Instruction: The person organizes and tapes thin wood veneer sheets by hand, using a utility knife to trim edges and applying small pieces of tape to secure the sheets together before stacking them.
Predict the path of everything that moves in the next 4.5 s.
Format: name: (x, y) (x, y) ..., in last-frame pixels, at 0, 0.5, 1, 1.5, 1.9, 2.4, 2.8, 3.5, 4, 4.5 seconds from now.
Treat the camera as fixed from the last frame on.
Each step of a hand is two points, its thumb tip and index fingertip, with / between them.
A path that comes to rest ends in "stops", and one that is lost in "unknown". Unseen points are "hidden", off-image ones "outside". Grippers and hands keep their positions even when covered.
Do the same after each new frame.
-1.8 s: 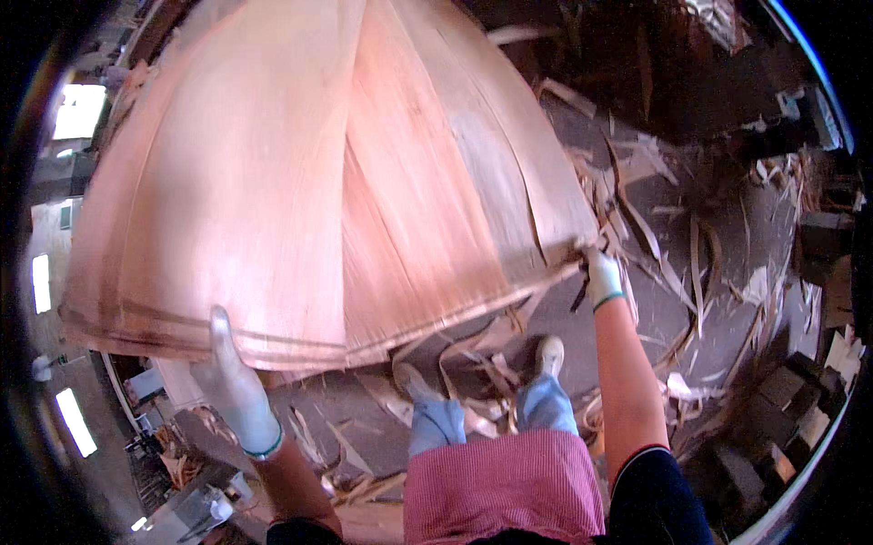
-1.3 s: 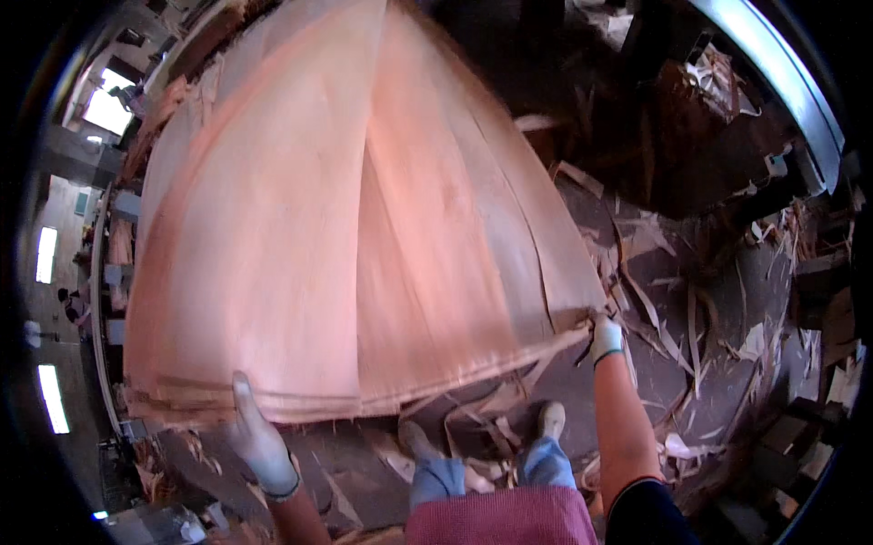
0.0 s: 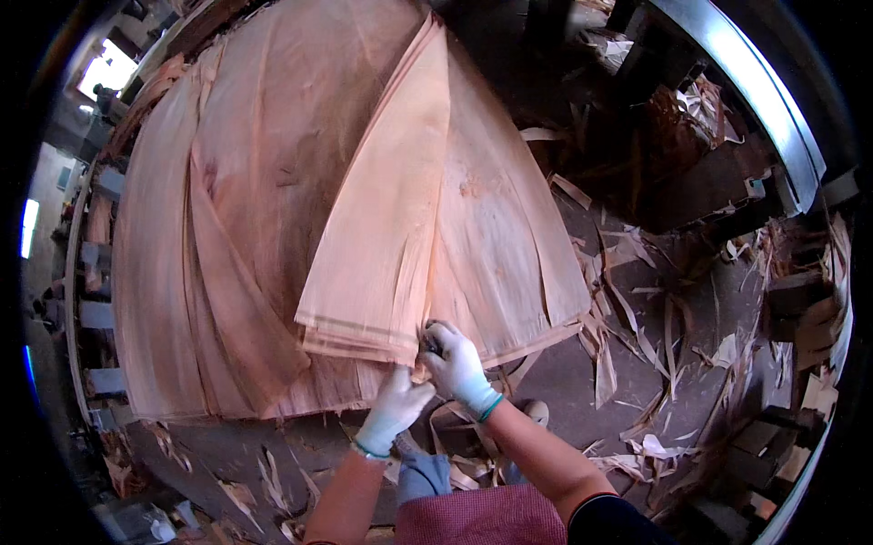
utility knife: (428, 338) (352, 352) (424, 341) (443, 330) (435, 339) (453, 337) (459, 332) (442, 333) (428, 333) (259, 266)
bundle of wide veneer sheets: (386, 211) (291, 243) (300, 226) (312, 250) (313, 264) (320, 271) (288, 289) (204, 342) (241, 278) (220, 287)
left hand: (425, 375)/(420, 357) (286, 359)/(287, 349) (342, 391)/(344, 385) (355, 392)/(354, 385) (341, 394)/(340, 389) (312, 374)/(285, 346) (227, 390)/(233, 394) (201, 426)/(208, 406) (216, 388)/(219, 383) (269, 383)/(268, 365)
right hand: (426, 354)/(428, 338) (354, 356)/(356, 339) (405, 347)/(424, 341) (428, 339)/(429, 330) (418, 336)/(420, 333) (435, 331)/(436, 328) (443, 331)/(447, 324) (346, 267)/(357, 245) (412, 346)/(427, 332) (247, 278)/(263, 276)

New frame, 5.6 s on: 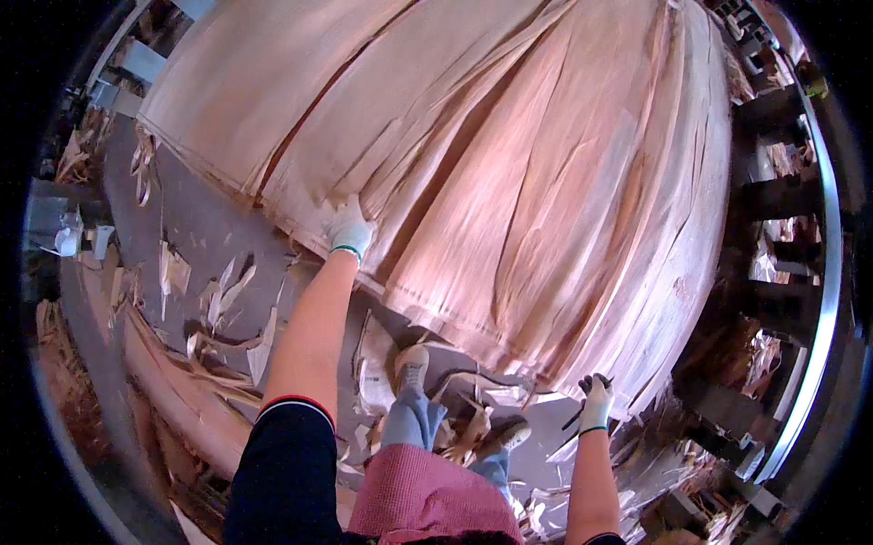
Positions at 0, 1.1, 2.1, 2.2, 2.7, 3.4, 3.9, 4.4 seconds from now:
utility knife: (591, 395) (585, 383) (592, 336) (598, 335) (600, 317) (602, 315) (603, 270) (629, 275)
bundle of wide veneer sheets: (539, 191) (520, 226) (522, 223) (531, 222) (567, 178) (605, 212) (607, 213) (638, 239)
left hand: (370, 221)/(352, 198) (347, 227)/(342, 226) (479, 362)/(488, 353) (520, 418)/(532, 413) (439, 244)/(422, 214) (562, 310)/(562, 279) (544, 275)/(543, 263) (549, 377)/(536, 352)
right hand: (597, 376)/(596, 374) (587, 367)/(585, 365) (583, 332)/(582, 334) (588, 332)/(589, 335) (587, 312)/(593, 308) (594, 311)/(602, 306) (591, 268)/(596, 262) (619, 282)/(626, 267)

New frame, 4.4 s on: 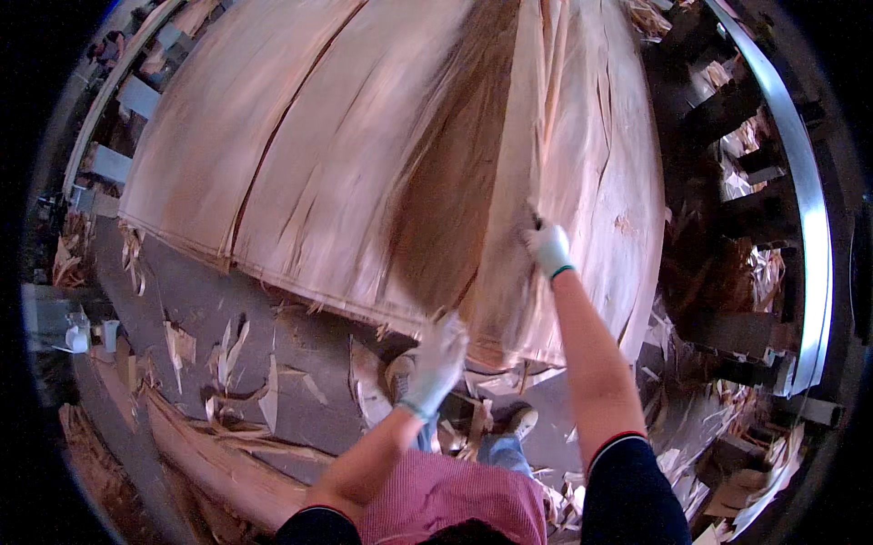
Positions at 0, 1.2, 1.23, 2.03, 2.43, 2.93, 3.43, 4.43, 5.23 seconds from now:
utility knife: (535, 221) (561, 243) (557, 240) (530, 307) (529, 312) (500, 314) (498, 318) (390, 302) (446, 289)
bundle of wide veneer sheets: (518, 184) (529, 158) (527, 156) (503, 213) (504, 216) (509, 226) (512, 204) (479, 103) (479, 103)
bunch of ragged veneer strips: hidden hidden hidden (473, 204) (473, 204) (492, 214) (436, 177) (395, 170) (378, 98)
left hand: (471, 333)/(459, 316) (535, 276)/(545, 285) (532, 272)/(542, 281) (474, 319)/(461, 305) (472, 317)/(467, 307) (481, 255)/(472, 264) (387, 227)/(383, 229) (352, 246)/(352, 250) (395, 294)/(396, 288)
right hand: (524, 230)/(531, 216) (561, 259)/(566, 253) (557, 257)/(563, 251) (524, 312)/(534, 304) (520, 320)/(534, 312) (491, 313)/(500, 306) (488, 320)/(502, 318) (387, 305)/(398, 294) (435, 294)/(443, 286)

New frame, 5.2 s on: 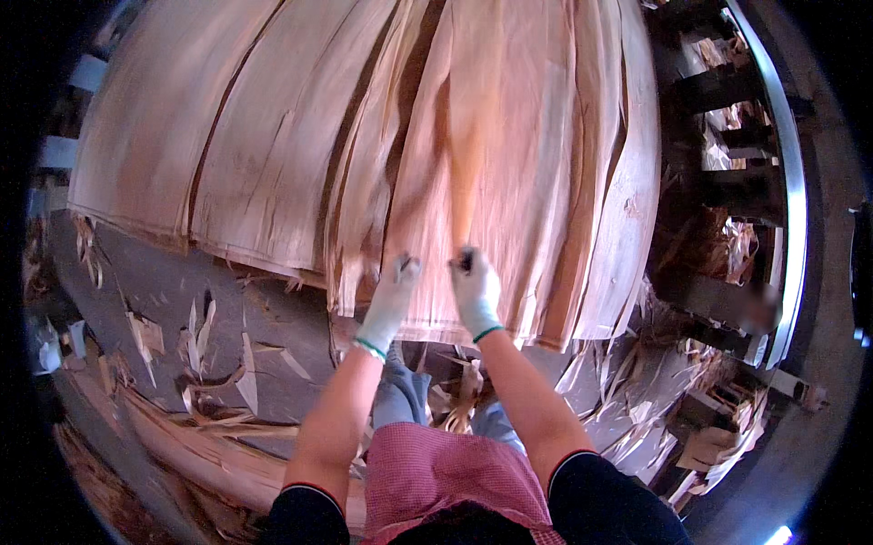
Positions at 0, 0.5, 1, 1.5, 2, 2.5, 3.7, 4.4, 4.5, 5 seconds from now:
utility knife: (465, 260) (514, 318) (583, 312) (555, 357) (588, 440) (661, 398) (764, 176) hidden hidden hidden
long narrow veneer strip: (468, 136) (330, 114) (377, 65) (375, 56) (358, 12) stops
left hand: (410, 268)/(407, 259) (305, 223)/(293, 214) (393, 212)/(373, 187) (306, 176)/(298, 173) (332, 424)/(324, 417) (526, 432)/(515, 423) (716, 100)/(716, 105) outside outside outside
right hand: (453, 265)/(462, 256) (510, 316)/(510, 302) (579, 311)/(578, 309) (550, 355)/(548, 350) (586, 439)/(584, 438) (664, 399)/(659, 396) (765, 178)/(760, 178) (725, 127)/(723, 132) (722, 115)/(719, 122) (715, 113)/(713, 119)

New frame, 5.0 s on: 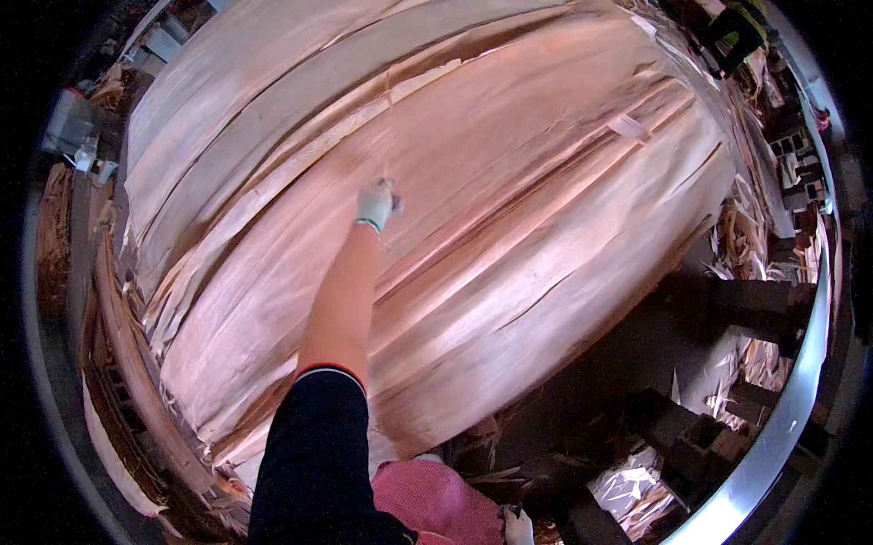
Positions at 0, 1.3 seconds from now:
left hand: (379, 173)/(382, 181) (265, 507)/(268, 504)
right hand: (506, 510)/(504, 509) outside

